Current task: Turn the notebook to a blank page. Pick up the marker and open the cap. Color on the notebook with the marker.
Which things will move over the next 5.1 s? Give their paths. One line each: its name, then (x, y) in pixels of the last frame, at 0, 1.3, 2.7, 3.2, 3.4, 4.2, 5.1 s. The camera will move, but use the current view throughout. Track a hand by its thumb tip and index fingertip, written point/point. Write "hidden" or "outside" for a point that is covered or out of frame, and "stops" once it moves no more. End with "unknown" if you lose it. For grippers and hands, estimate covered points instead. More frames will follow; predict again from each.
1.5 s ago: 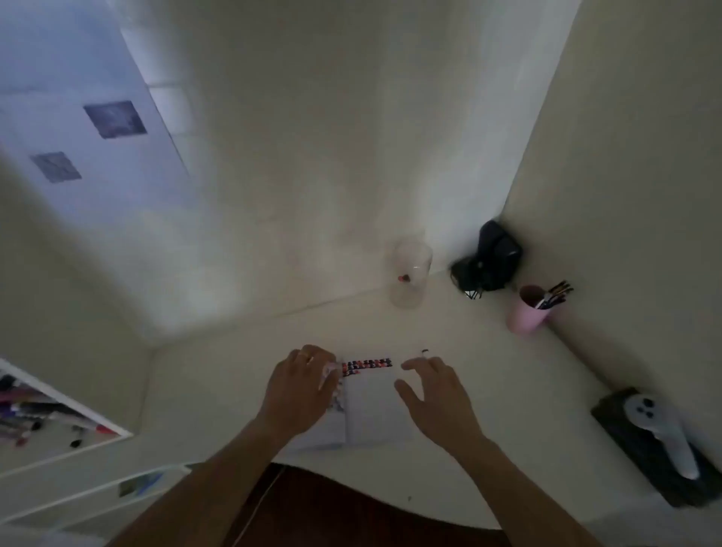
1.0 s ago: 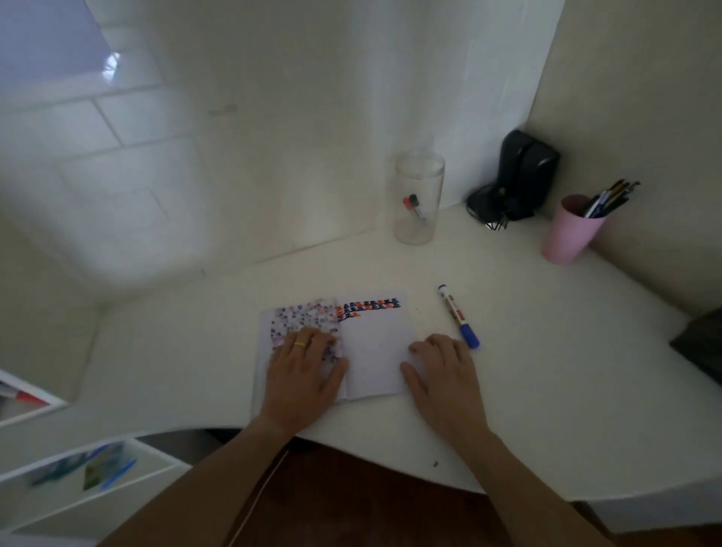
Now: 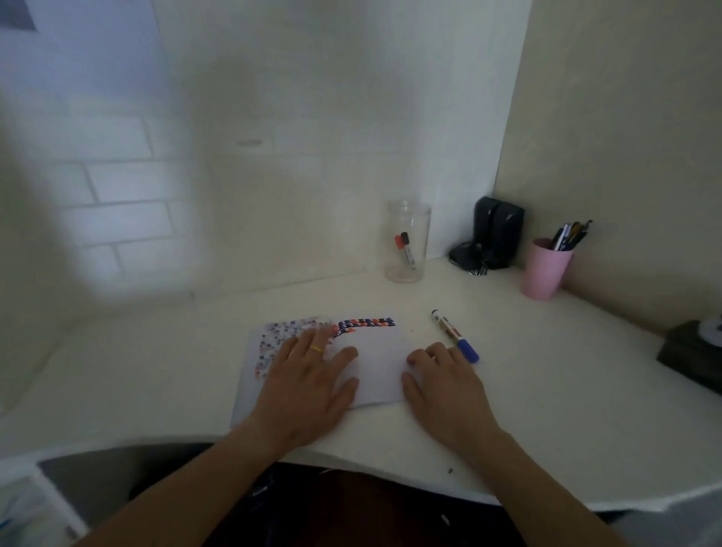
white marker with blue end: (452, 333) (381, 297) (453, 281) (412, 304) (409, 315) (408, 317) (405, 319)
blue marker cap: (467, 351) (346, 309) (319, 288) (337, 313) (337, 320) stops
left hand: (351, 379)/(347, 358) (330, 276)/(331, 284) (315, 277)/(307, 297) (338, 316)/(344, 307) (339, 324)/(346, 314) stops
right hand: (407, 369)/(410, 365) (362, 290)/(365, 291) (420, 271)/(407, 275) (373, 306)/(368, 306) (371, 318)/(370, 317) stops

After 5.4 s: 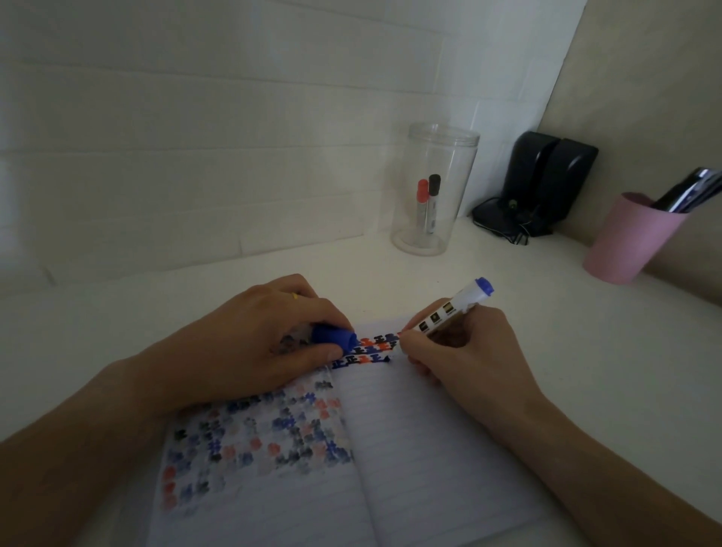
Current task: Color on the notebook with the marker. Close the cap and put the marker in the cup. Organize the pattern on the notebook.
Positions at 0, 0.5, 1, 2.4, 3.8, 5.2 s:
white marker with blue end: (446, 312) (452, 306) (443, 301) (405, 316) (399, 315) (427, 201)
blue marker cap: (334, 337) (338, 328) (320, 295) (336, 303) (343, 309) hidden
left hand: (343, 349)/(359, 330) (343, 340)/(355, 318) (335, 304)/(332, 284) (343, 312)/(352, 286) (360, 321)/(363, 265) (309, 274)/(314, 258)
right hand: (405, 337)/(404, 335) (423, 304)/(409, 297) (445, 300)/(419, 295) (409, 326)/(397, 302) (400, 331)/(393, 291) (439, 116)/(433, 120)

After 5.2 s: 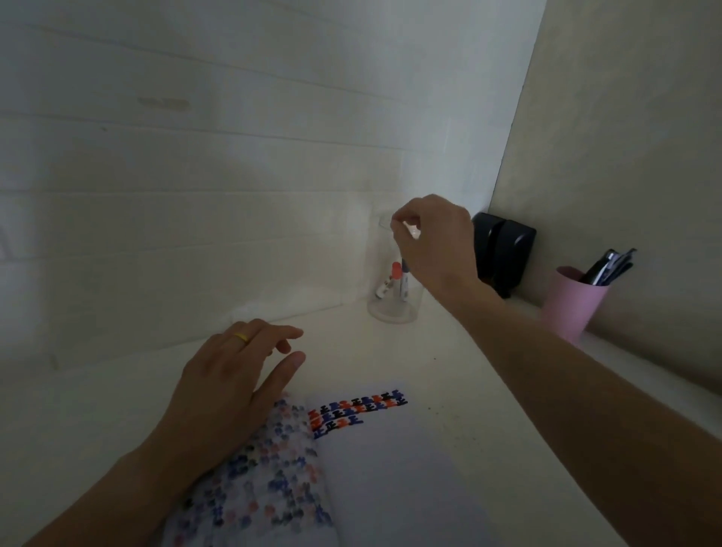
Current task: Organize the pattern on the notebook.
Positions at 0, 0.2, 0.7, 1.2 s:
left hand: (295, 355)/(299, 338) (308, 370)/(312, 354) (333, 425)/(342, 414) (333, 425)/(346, 415)
right hand: (399, 220)/(395, 221) (377, 324)/(374, 313) (373, 420)/(373, 417) (395, 362)/(387, 358)

